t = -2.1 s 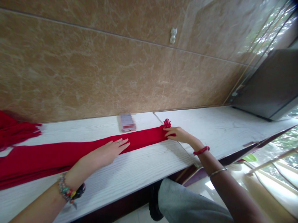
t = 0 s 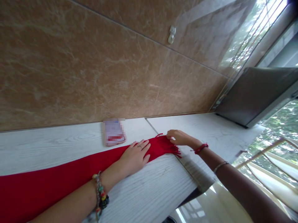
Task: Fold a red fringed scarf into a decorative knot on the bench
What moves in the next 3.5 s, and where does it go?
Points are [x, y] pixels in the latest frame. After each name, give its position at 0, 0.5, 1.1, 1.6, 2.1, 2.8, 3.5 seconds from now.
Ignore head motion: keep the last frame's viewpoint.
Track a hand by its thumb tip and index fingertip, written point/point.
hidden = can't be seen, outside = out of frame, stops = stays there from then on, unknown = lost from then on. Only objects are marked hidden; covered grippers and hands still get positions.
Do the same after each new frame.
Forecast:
long folded red fringed scarf: [47, 188] [46, 188] [41, 190] [41, 189] [38, 189] [5, 204] [15, 211]
left hand: [149, 155]/[151, 145] [149, 155]/[151, 145] [149, 155]/[150, 145] [149, 155]/[150, 145] [148, 156]/[150, 145] [136, 165]/[133, 149] unknown
right hand: [172, 140]/[169, 142] [171, 153]/[168, 156] [154, 141]/[149, 136] [155, 140]/[150, 137] [166, 147]/[162, 135] [152, 154]/[146, 135] [81, 205]/[75, 176]

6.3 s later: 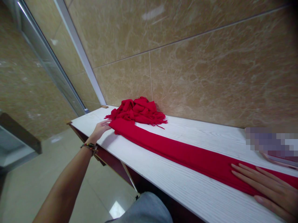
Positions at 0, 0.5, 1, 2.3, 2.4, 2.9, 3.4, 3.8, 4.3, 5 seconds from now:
long folded red fringed scarf: [198, 161] [198, 161] [204, 162] [204, 160] [203, 160] [198, 158] [214, 161] [211, 161] [204, 160] [212, 160]
left hand: [113, 127]/[112, 121] [113, 128]/[117, 121] [138, 141]/[143, 135] [154, 153]/[171, 149] [157, 153]/[172, 149] [182, 162]/[180, 148] [168, 153]/[160, 137] [152, 138]/[147, 129] [118, 131]/[118, 127] [145, 140]/[147, 133]

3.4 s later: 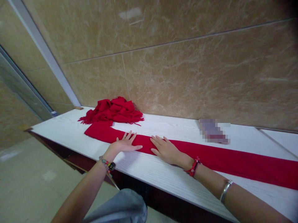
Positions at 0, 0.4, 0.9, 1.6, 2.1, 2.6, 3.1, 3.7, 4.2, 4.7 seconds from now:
long folded red fringed scarf: [175, 147] [173, 147] [170, 148] [175, 147] [167, 147] [180, 147] [182, 144] [177, 142] [178, 144] [178, 145]
left hand: [141, 146]/[136, 134] [127, 136]/[124, 128] [94, 133]/[94, 129] [122, 138]/[124, 132] [150, 141]/[152, 133] [173, 139]/[171, 130] [236, 168]/[239, 158] [255, 172]/[258, 162] [235, 161]/[238, 164] [230, 158]/[234, 162]
right hand: [151, 150]/[150, 139] [134, 145]/[134, 134] [131, 147]/[131, 138] [142, 148]/[141, 138] [173, 150]/[172, 138] [278, 170]/[263, 159] unknown

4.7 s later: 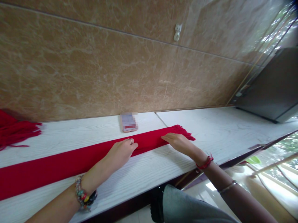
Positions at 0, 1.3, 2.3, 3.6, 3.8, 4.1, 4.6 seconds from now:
long folded red fringed scarf: [79, 160] [79, 161] [66, 164] [75, 163] stops
left hand: [130, 148]/[135, 149] [139, 155]/[140, 143] [105, 157]/[106, 144] [87, 168]/[91, 152] [99, 162]/[101, 147] [131, 159]/[130, 142] [122, 161]/[130, 149]
right hand: [168, 140]/[161, 139] [162, 149]/[158, 137] [126, 151]/[123, 139] [162, 140]/[157, 137] [171, 135]/[166, 133] [153, 148]/[147, 136] [155, 147]/[150, 136]

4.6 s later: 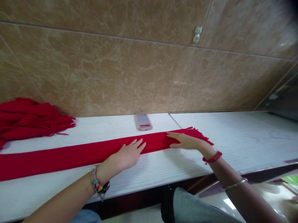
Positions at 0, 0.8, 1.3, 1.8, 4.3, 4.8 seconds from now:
long folded red fringed scarf: [102, 151] [102, 159] [99, 152] [101, 152] [96, 155] [99, 154]
left hand: [139, 154]/[146, 144] [10, 174]/[17, 160] outside outside outside [99, 162]/[104, 156]
right hand: [170, 146]/[165, 135] [65, 168]/[63, 155] [23, 178]/[27, 165] [30, 170]/[26, 161] [132, 157]/[126, 149] [136, 153]/[128, 152]

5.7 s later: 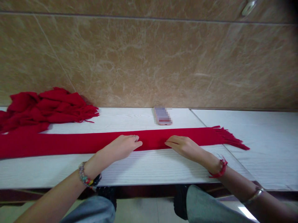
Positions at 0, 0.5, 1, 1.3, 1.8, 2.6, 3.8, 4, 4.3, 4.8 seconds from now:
long folded red fringed scarf: [122, 139] [122, 139] [124, 140] [125, 139] [124, 140] [123, 142] [134, 141] stops
left hand: [131, 145]/[139, 145] [145, 147]/[146, 144] [151, 143]/[154, 143] [151, 144]/[156, 145] [154, 148]/[155, 149] [162, 153]/[162, 151] [182, 148]/[184, 150] [181, 147]/[185, 149] [183, 147]/[187, 148] [185, 149]/[189, 150]
right hand: [170, 145]/[164, 146] [173, 145]/[165, 143] [182, 143]/[176, 141] [185, 146]/[180, 145] [187, 148]/[183, 148] [189, 150]/[182, 148] [227, 144]/[220, 145] [230, 144]/[222, 144] [229, 145]/[225, 148] [232, 145]/[226, 149]

